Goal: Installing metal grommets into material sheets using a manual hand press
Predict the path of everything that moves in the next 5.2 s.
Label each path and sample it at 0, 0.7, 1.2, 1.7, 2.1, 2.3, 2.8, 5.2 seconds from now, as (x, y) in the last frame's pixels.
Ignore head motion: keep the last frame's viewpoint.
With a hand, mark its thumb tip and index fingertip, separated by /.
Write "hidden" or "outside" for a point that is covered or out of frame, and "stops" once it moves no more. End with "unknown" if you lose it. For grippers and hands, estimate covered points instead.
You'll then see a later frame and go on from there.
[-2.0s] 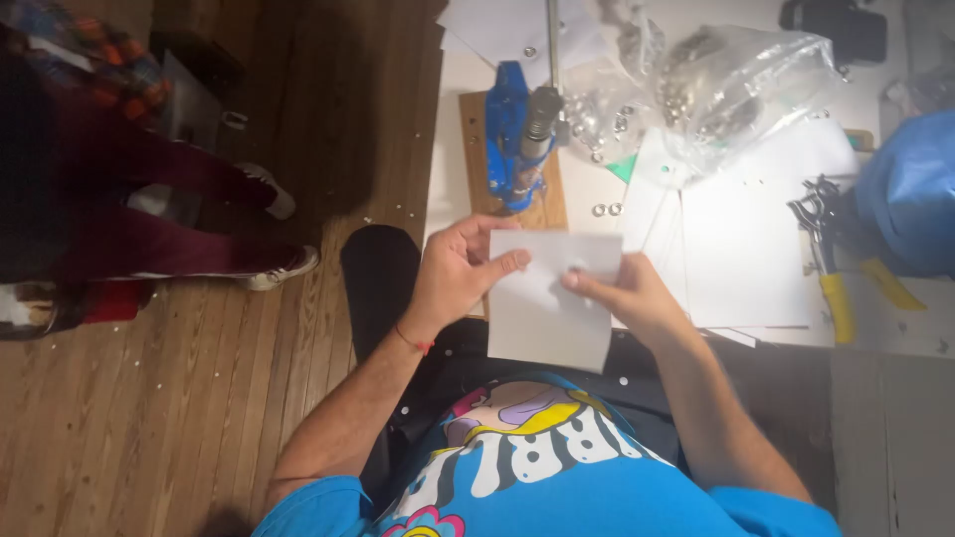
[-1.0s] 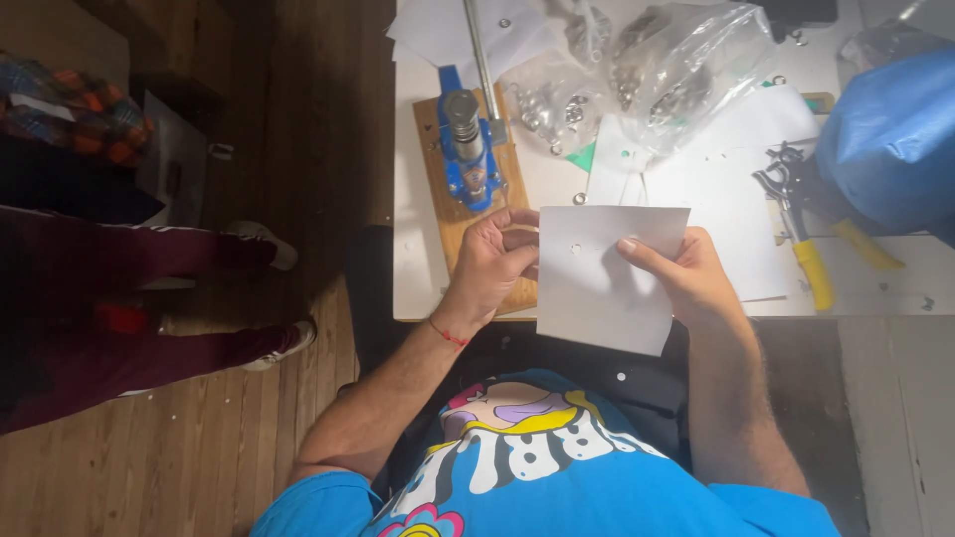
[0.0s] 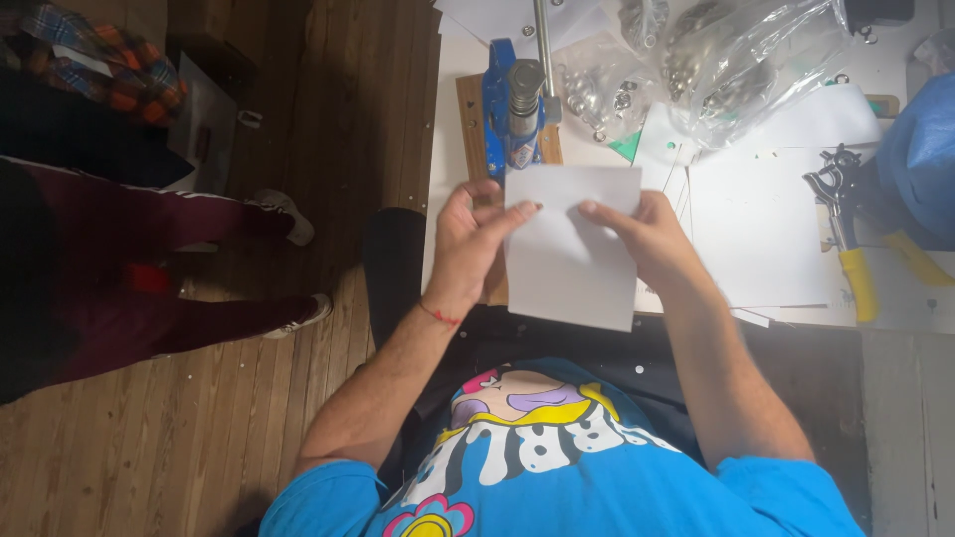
white sheet with punched holes: (571, 246) (544, 214) (542, 205) (539, 205) (536, 210) stops
thin metal washer ring: hidden hidden hidden (641, 86) (641, 92) (647, 96) (629, 108) hidden
left hand: (533, 203)/(502, 182) (515, 172)/(518, 158) (533, 175)/(510, 159) (531, 174)/(513, 156) (531, 176)/(515, 156) (531, 176)/(513, 158) (530, 176)/(512, 160) (527, 184)/(518, 160)
right hand: (575, 205)/(578, 214) (549, 175)/(557, 178) (634, 105)/(627, 102) (648, 80)/(646, 92) (648, 93)/(656, 73) (647, 94)/(661, 72) (633, 107)/(635, 104) unknown

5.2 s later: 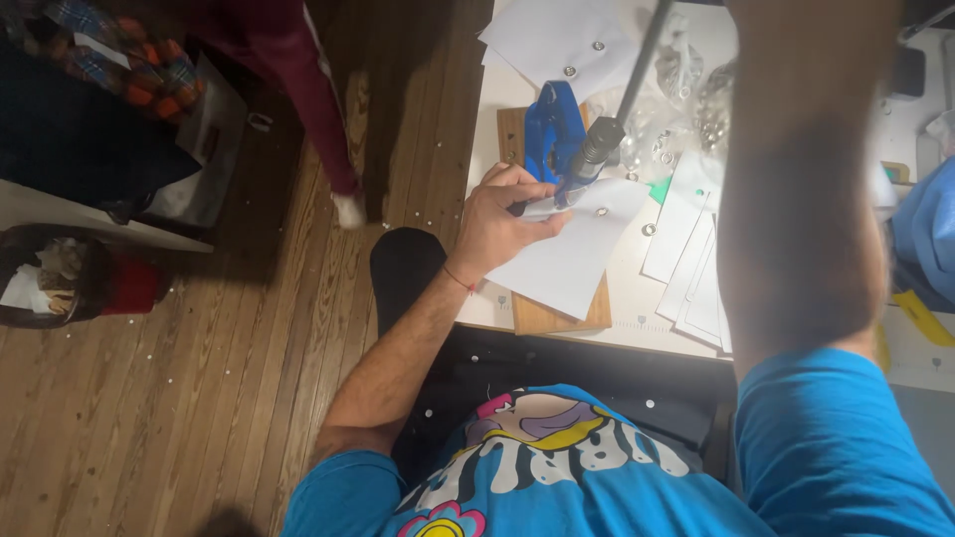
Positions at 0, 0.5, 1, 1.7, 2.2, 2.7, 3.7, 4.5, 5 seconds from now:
white sheet with punched holes: (570, 248) (573, 246) (569, 251) (538, 290) outside (548, 56) stops
white sheet with punched holes: (823, 259) (823, 259) (823, 259) (823, 259) (823, 259) (823, 259) (837, 270) (820, 279) (788, 354)
metal lever of the blue hand press: hidden (651, 149) (650, 191) (604, 29) (609, 73) stops
left hand: (561, 215)/(555, 192) (564, 215)/(554, 196) (566, 217)/(557, 196) (529, 279)/(525, 270) (476, 7)/outside (467, 116)/(498, 80) (685, 247)/(701, 239) (732, 268)/(730, 240) (669, 313)/(681, 315)

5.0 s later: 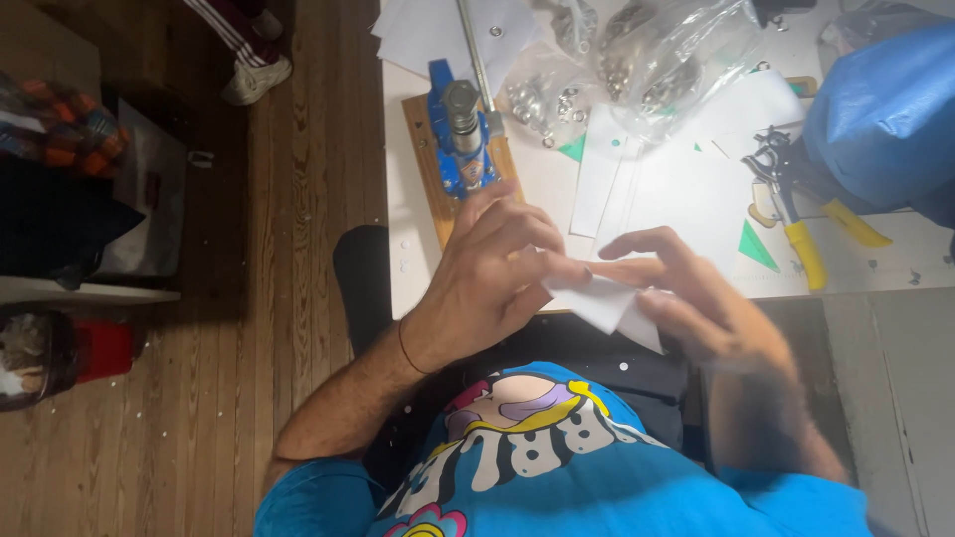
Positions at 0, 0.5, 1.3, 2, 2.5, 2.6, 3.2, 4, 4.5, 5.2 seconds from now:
white sheet with punched holes: (604, 301) (563, 248) (544, 218) (495, 174) (465, 192) (466, 192) (484, 188) stops
thin metal washer ring: hidden hidden hidden hidden hidden hidden hidden hidden (582, 168) (500, 233)
left hand: (569, 276)/(582, 276) (550, 331)/(570, 310) (482, 226)/(462, 234) (429, 178)/(429, 171) (434, 232)/(434, 214) (450, 253)/(447, 239) (480, 200)/(457, 184) (482, 203)/(459, 190) (480, 197)/(458, 194) (486, 202)/(460, 191)
right hand: (644, 292)/(613, 254) (614, 274)/(581, 298) (558, 224)/(561, 224) (487, 183)/(486, 190) (475, 173)/(483, 170) (474, 166)/(482, 162) (475, 179)/(487, 148) (585, 115)/(583, 117) (581, 171)/(577, 170) (517, 234)/(509, 227)

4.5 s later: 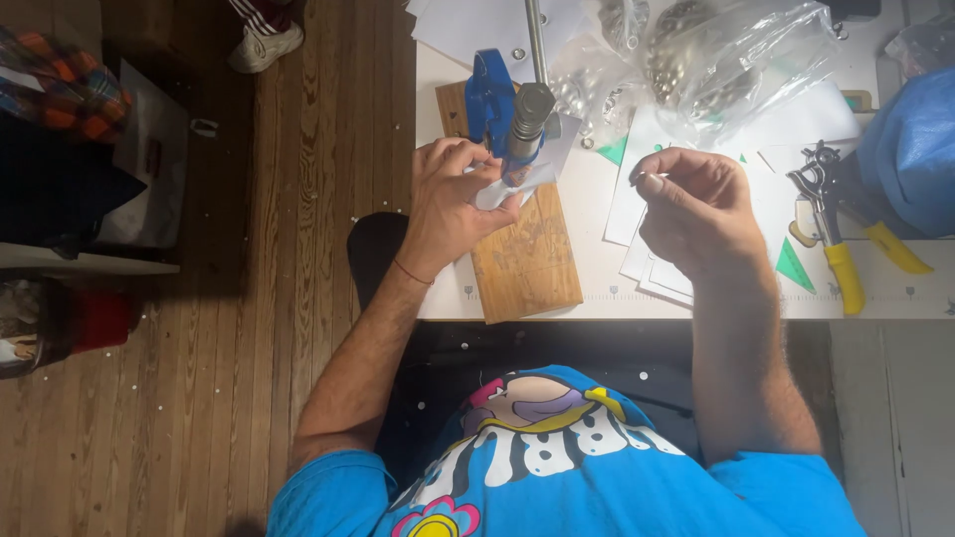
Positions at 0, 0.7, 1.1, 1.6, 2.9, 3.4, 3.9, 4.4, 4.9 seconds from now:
white sheet with punched holes: (516, 179) (520, 182) (520, 178) (518, 180) (523, 176) (531, 179) (530, 171) (499, 189) (564, 384)
metal lever of the blue hand press: (536, 42) (536, 42) (536, 42) (536, 42) hidden (597, 129) (601, 150) (542, 14) (548, 47)
small metal grommet: hidden hidden hidden hidden hidden hidden hidden (517, 194) (624, 221)
thin metal washer ring: (637, 178) (533, 234) (541, 222) (552, 202) hidden hidden hidden hidden hidden
left hand: (517, 197)/(495, 193) (522, 202)/(496, 189) (520, 201)/(497, 189) (519, 201)/(496, 192) (521, 201)/(503, 192) (523, 201)/(506, 189) (528, 196)/(511, 184) (458, 202)/(434, 166) (550, 388)/(609, 362)
right hand: (636, 180)/(631, 179) (552, 238)/(543, 229) (537, 306)/(537, 288) (551, 205)/(554, 208) unknown

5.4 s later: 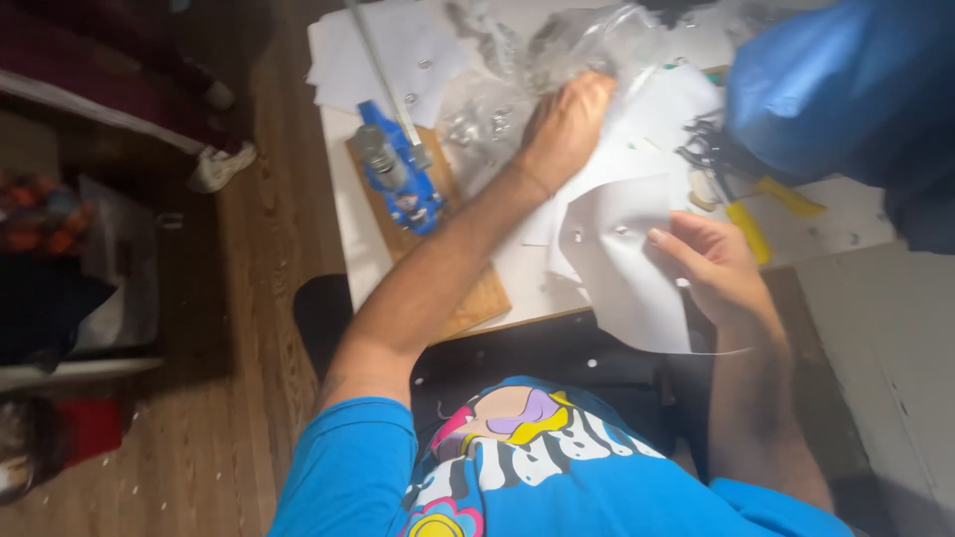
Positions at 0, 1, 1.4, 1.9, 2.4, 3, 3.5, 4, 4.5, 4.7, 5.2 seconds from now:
white sheet with punched holes: (630, 261) (591, 261) (552, 270) (527, 274) (518, 276) (507, 277) (475, 297) (436, 320) (441, 311) (439, 283) (432, 282)
small metal grommet: (622, 231) (562, 275) (525, 282) (495, 277) (473, 268) (452, 279) (436, 288) (399, 309) hidden hidden hidden
small metal grommet: hidden hidden hidden hidden (523, 253) (512, 248) (480, 266) (443, 288) (437, 279) (428, 240) (420, 248)
left hand: (581, 107)/(606, 102) (598, 252)/(610, 235) (536, 242)/(581, 235) (451, 246)/(516, 237) (511, 256)/(514, 245) (490, 254)/(490, 243) (473, 279)/(456, 254) (445, 295)/(415, 265) (431, 278)/(406, 258) (425, 239)/(400, 229) (420, 246)/(393, 239)
right hand: (650, 236)/(645, 238) (613, 241)/(627, 215) (578, 240)/(587, 229) (545, 231)/(556, 222) (519, 242)/(528, 234) (512, 239)/(520, 231) (477, 259)/(490, 243) (445, 286)/(451, 277) (439, 274)/(443, 255) (437, 241)/(451, 214) (429, 244)/(450, 219)

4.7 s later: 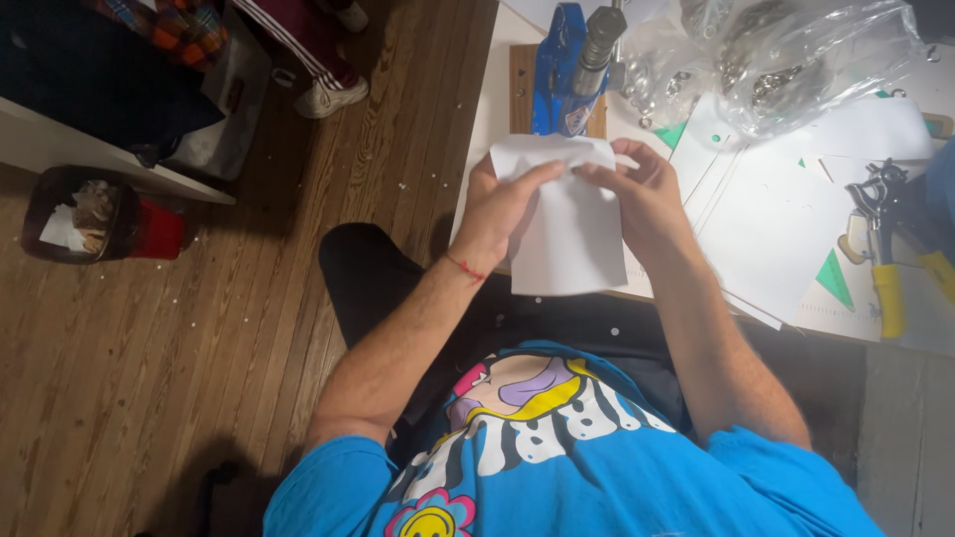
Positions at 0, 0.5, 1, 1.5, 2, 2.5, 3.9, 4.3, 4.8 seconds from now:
white sheet with punched holes: (564, 216) (557, 213) (561, 177) (569, 185) (568, 186) (568, 186) (562, 196) stops
left hand: (582, 163)/(548, 148) (572, 168)/(536, 156) (558, 132)/(525, 112) (586, 144)/(573, 126) (581, 146)/(563, 136) (581, 148)/(564, 139) (584, 147)/(562, 136) (582, 148)/(557, 136) (577, 154)/(561, 141)
right hand: (582, 173)/(603, 153) (572, 174)/(599, 158) (576, 130)/(609, 111) (587, 133)/(611, 119) (688, 97)/(682, 90) (682, 100)/(670, 101) (580, 140)/(588, 132) (571, 149)/(587, 139) unknown

